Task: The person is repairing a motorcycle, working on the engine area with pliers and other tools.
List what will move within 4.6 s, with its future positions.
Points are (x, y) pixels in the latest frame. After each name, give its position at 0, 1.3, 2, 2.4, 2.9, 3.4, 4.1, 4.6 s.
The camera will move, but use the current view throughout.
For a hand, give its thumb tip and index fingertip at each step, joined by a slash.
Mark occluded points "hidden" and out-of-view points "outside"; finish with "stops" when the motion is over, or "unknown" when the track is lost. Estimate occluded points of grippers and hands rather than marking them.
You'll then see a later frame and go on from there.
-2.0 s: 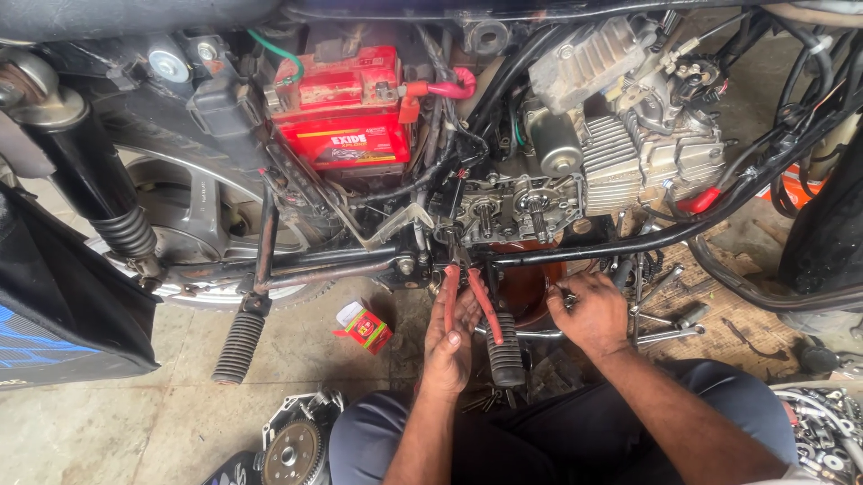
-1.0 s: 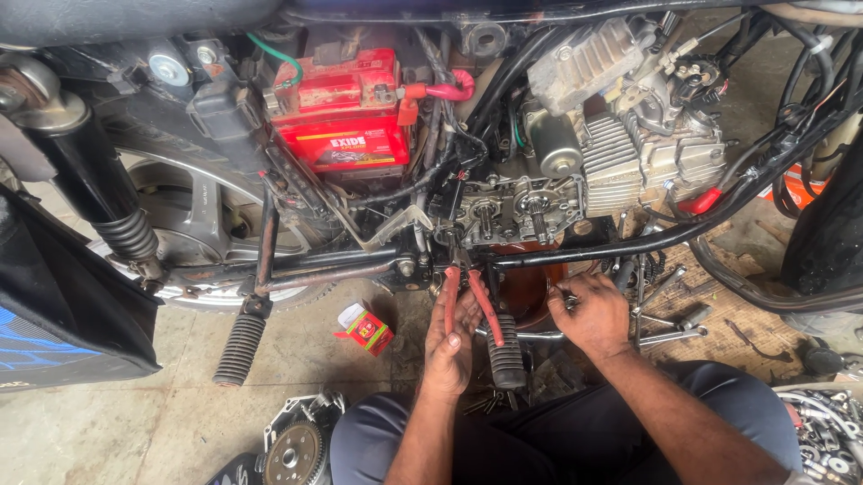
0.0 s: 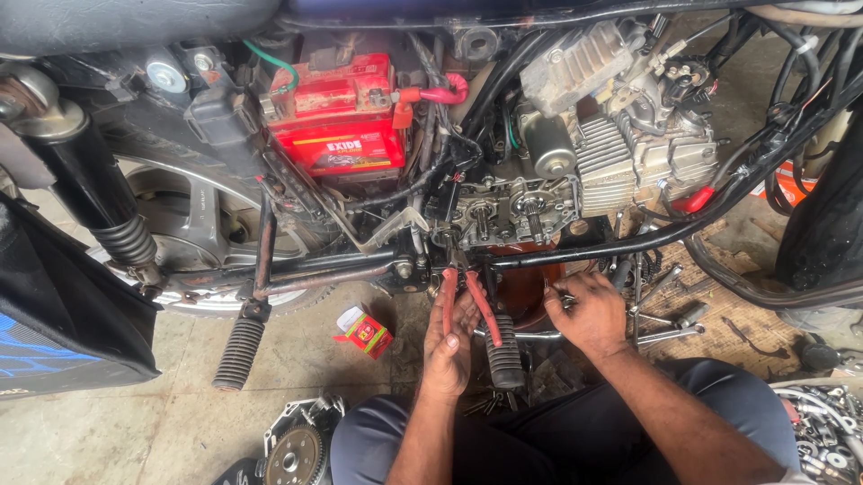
red-handled pliers: (461, 286) (460, 275) (457, 273) (458, 271) (471, 271) (475, 284) stops
left hand: (456, 337)/(452, 275) (466, 335)/(459, 274) (469, 328)/(461, 275) (487, 322)/(461, 272) (496, 321)/(462, 272) (452, 262)/(448, 244) (453, 257)/(454, 239) (453, 256)/(453, 238)
right hand: (552, 293)/(560, 289) (447, 314)/(487, 265) (452, 302)/(472, 283) (459, 305)/(462, 291) (478, 298)/(474, 289) (468, 318)/(494, 257) (468, 317)/(489, 261) (469, 319)/(488, 263)

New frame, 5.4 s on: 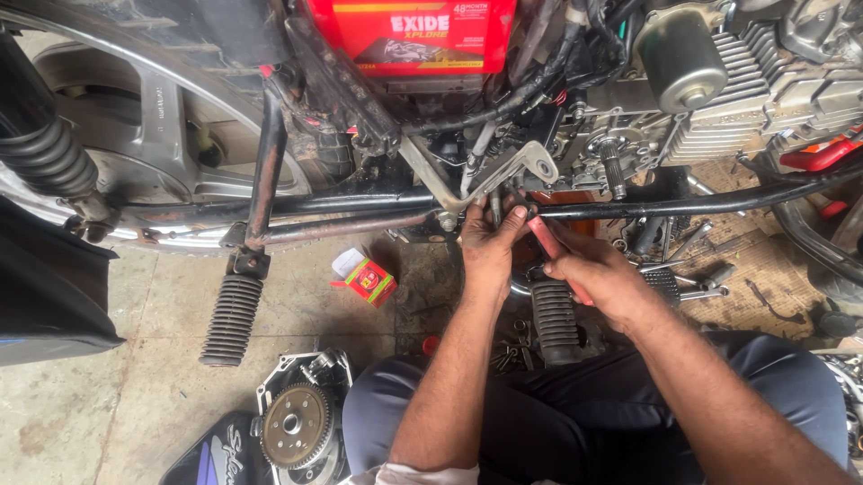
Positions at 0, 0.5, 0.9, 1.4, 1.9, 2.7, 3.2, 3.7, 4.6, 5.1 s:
right hand: (550, 267)/(543, 225) (572, 253)/(558, 249) (571, 253)/(559, 254) (571, 253)/(561, 257) (568, 285)/(551, 224) (560, 283)/(555, 229) (549, 273)/(546, 229) (556, 264)/(545, 234) (547, 269)/(534, 220) (556, 272)/(543, 245)

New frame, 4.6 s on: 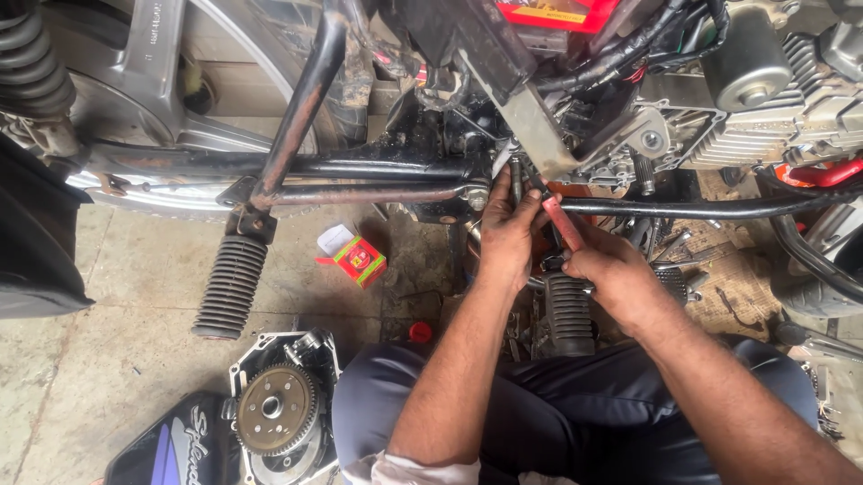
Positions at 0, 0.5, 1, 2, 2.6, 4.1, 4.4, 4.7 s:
left hand: (537, 192)/(522, 161) (538, 194)/(511, 166) (544, 196)/(519, 165) (544, 200)/(517, 166) (545, 202)/(515, 171) (540, 197)/(500, 166) stops
right hand: (570, 263)/(555, 213) (578, 266)/(559, 238) (591, 266)/(564, 242) (597, 273)/(570, 238) (638, 232)/(564, 214) (614, 241)/(558, 206) (595, 256)/(559, 216) (601, 249)/(561, 214)

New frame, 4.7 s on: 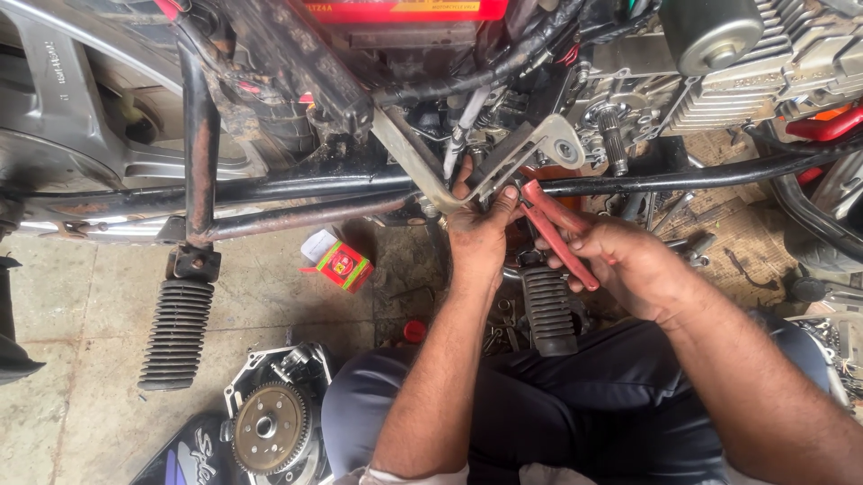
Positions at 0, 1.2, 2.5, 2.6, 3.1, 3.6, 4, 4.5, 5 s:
left hand: (512, 190)/(471, 158) (509, 184)/(472, 158) (510, 183)/(502, 172) (510, 183)/(501, 169) (516, 182)/(487, 156) (515, 183)/(483, 157) stops
right hand: (577, 245)/(537, 206) (545, 266)/(537, 222) (548, 272)/(536, 223) (548, 270)/(540, 225) (561, 272)/(549, 251) (563, 269)/(557, 254) (568, 268)/(565, 255) (574, 265)/(563, 253) (571, 266)/(557, 243)

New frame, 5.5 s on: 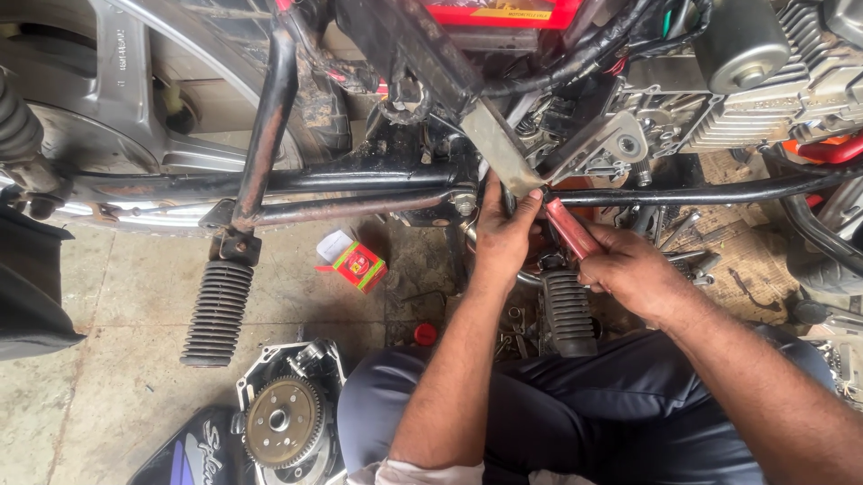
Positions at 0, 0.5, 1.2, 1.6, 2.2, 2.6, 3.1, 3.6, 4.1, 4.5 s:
left hand: (535, 192)/(498, 159) (536, 193)/(498, 162) (537, 184)/(502, 157) (547, 192)/(497, 168) (553, 201)/(517, 174) (554, 192)/(518, 177) (554, 193)/(515, 177) (556, 199)/(500, 156) (550, 192)/(504, 155) (550, 191)/(513, 154)
right hand: (582, 268)/(558, 237) (570, 275)/(557, 228) (586, 258)/(556, 214) (573, 263)/(556, 214) (575, 255)/(571, 252) (582, 244)/(572, 236) (582, 245)/(568, 233) (579, 259)/(570, 233) (575, 254)/(567, 228) (576, 279)/(559, 214)

